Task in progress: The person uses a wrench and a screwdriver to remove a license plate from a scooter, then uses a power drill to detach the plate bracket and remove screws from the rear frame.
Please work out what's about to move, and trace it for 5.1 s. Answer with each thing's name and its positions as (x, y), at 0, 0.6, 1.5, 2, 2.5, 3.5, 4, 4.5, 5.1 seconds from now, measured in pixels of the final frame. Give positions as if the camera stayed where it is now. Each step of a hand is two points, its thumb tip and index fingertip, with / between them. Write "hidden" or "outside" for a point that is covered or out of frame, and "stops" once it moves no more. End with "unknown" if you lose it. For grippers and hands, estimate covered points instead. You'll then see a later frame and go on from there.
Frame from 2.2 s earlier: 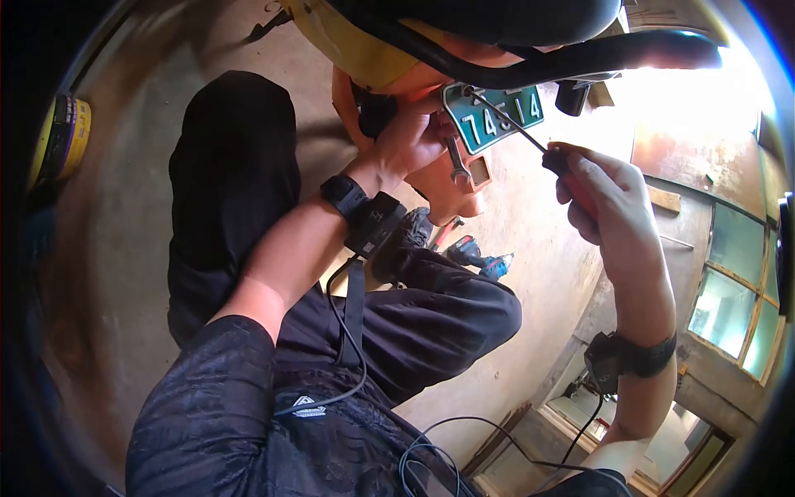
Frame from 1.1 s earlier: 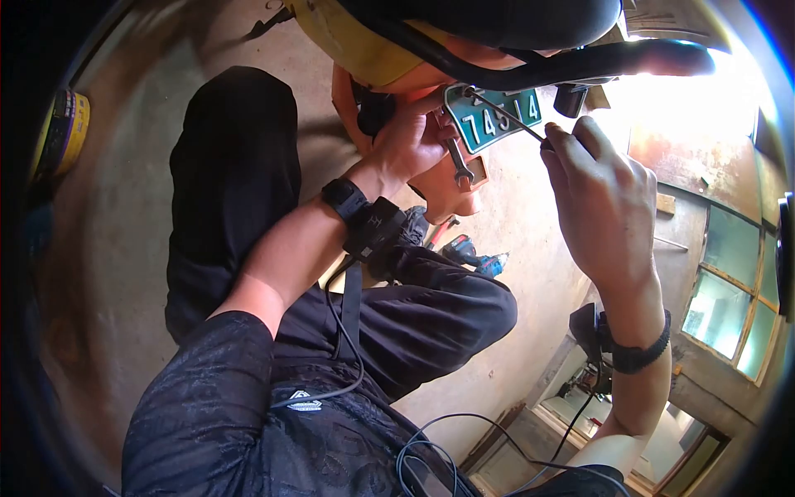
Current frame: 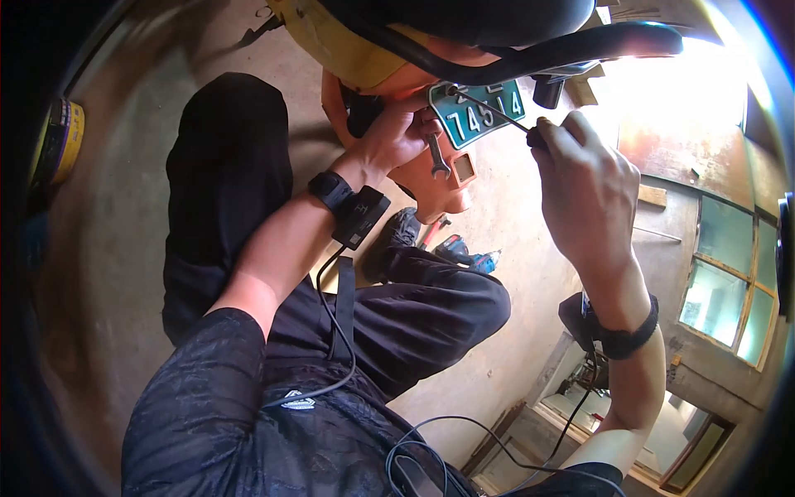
red and black screwdriver: (532, 134) (526, 141) (523, 145) (512, 135) (518, 138) (519, 151) (502, 139) (515, 158) (517, 126)
left hand: (433, 93)/(439, 83) (437, 90)/(443, 83) (439, 90)/(444, 85) (438, 91)/(442, 87) (439, 93)/(442, 88) (436, 93)/(442, 88) (435, 94)/(446, 87) (448, 114)/(458, 97) (422, 103)/(430, 92)
right hand: (549, 155)/(549, 134) (535, 149)/(542, 136) (521, 148)/(525, 146) (542, 165)/(537, 137) (526, 141)/(530, 130) (519, 159)/(516, 156) (530, 175)/(527, 135) (513, 166)/(507, 153) (519, 191)/(528, 182)

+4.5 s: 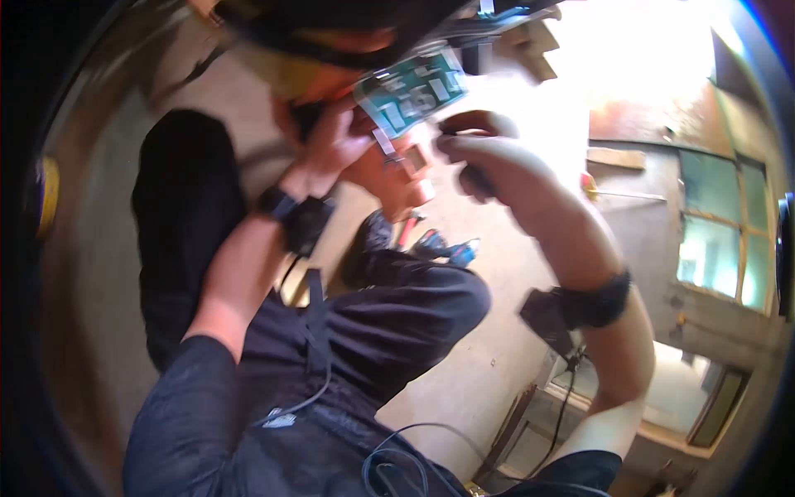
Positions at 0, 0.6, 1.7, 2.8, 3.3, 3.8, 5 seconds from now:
red and black screwdriver: (445, 134) (438, 100) (445, 121) (447, 111) (427, 114) (439, 117) (418, 105)
left hand: (381, 107)/(391, 88) (356, 101)/(364, 89) (389, 129)/(392, 98) (368, 86)/(370, 85) stops
right hand: (440, 141)/(439, 132) (454, 168)/(463, 156) (427, 141)/(429, 133) (452, 103)/(459, 122) (443, 138)/(443, 118) (445, 119)/(444, 122) (442, 122)/(438, 106)

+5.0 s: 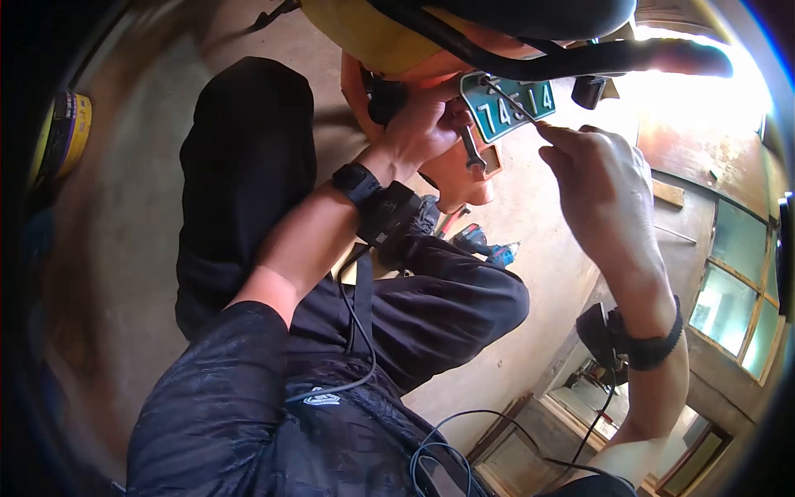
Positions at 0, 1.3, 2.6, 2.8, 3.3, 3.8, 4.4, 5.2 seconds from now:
red and black screwdriver: (534, 123) (559, 145) (566, 141) (562, 142) (561, 140) (567, 134) (565, 142) (560, 141)
right hand: (555, 148)/(551, 129) (574, 165)/(569, 145) (584, 181)/(596, 147) (579, 176)/(585, 145) (575, 174)/(572, 134) (581, 152)/(583, 132) (579, 159)/(577, 147) (576, 165)/(568, 126)

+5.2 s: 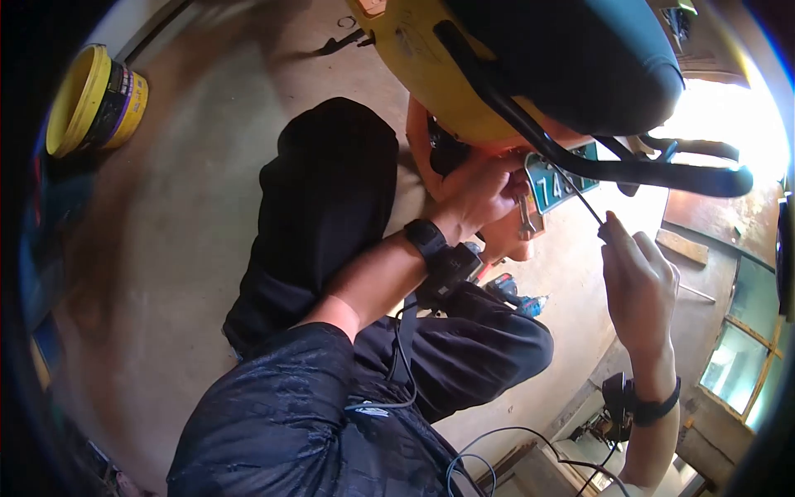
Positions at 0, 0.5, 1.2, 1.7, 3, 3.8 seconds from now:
red and black screwdriver: (602, 227) (607, 224) (626, 277) (629, 406) (516, 280) (585, 356)
small steel wrench: (524, 211) (524, 212) (502, 214) (516, 240) hidden (588, 347)
left hand: (525, 157)/(528, 154) (525, 158)/(527, 153) (510, 162)/(514, 166) (546, 191)/(538, 205) (545, 256)/(551, 261) (509, 262)/(502, 258)
right hand: (611, 248)/(610, 216) (621, 240)/(620, 213) (627, 300)/(634, 276) (615, 414)/(631, 410) (512, 295)/(526, 284) (600, 357)/(597, 353)

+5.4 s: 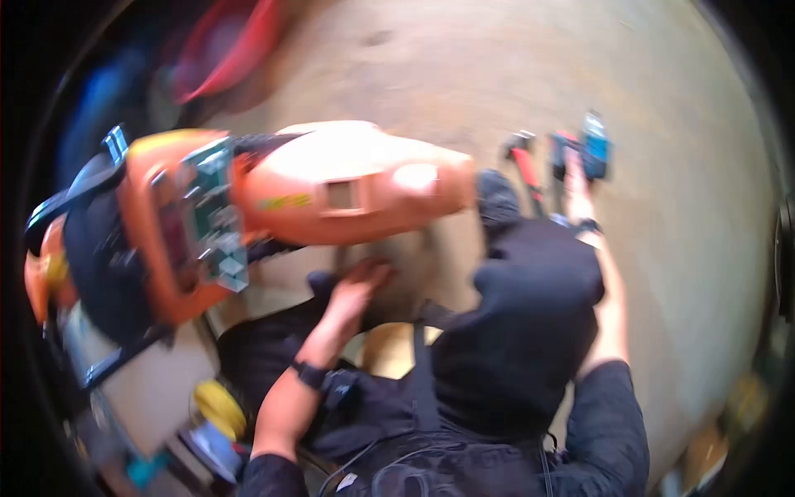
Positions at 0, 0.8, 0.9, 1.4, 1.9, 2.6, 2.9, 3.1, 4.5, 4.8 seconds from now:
blue cordless power drill: (584, 149) (641, 65) (656, 66) (277, 361) (251, 361) (226, 362) (224, 361) (223, 362) (215, 337) (220, 315)
left hand: (382, 269)/(387, 262) (387, 281)/(394, 267) (385, 296)/(389, 268) (176, 394)/(153, 384) (128, 367)/(106, 319) (129, 342)/(113, 303) stops
right hand: (571, 183)/(578, 180) (679, 55)/(639, 39) unknown

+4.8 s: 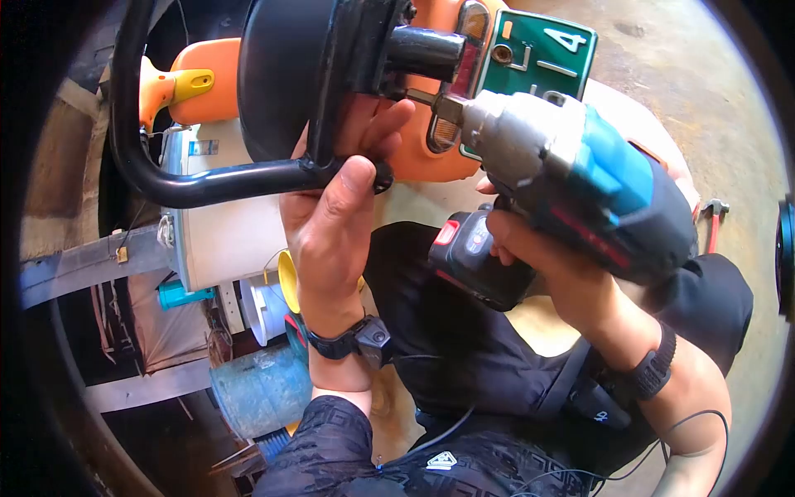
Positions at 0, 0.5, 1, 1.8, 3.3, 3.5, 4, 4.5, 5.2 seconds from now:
blue cordless power drill: (540, 205) (539, 197) (536, 200) (549, 203) (555, 201) (548, 188) (543, 201) (542, 197) (526, 208)
left hand: (357, 158)/(347, 89) (362, 160)/(341, 88) (361, 160)/(339, 86) (363, 158)/(342, 86) (363, 157)/(334, 86) (364, 157)/(333, 86) (362, 164)/(328, 90) (366, 158)/(334, 92) (351, 170)/(337, 87)
right hand: (494, 225)/(490, 190) (510, 216)/(493, 197) (526, 201)/(489, 214) (521, 209)/(496, 208) (536, 218)/(513, 214) (532, 204)/(507, 203) (518, 225)/(496, 216) (516, 221)/(494, 213) (516, 213)/(474, 225)

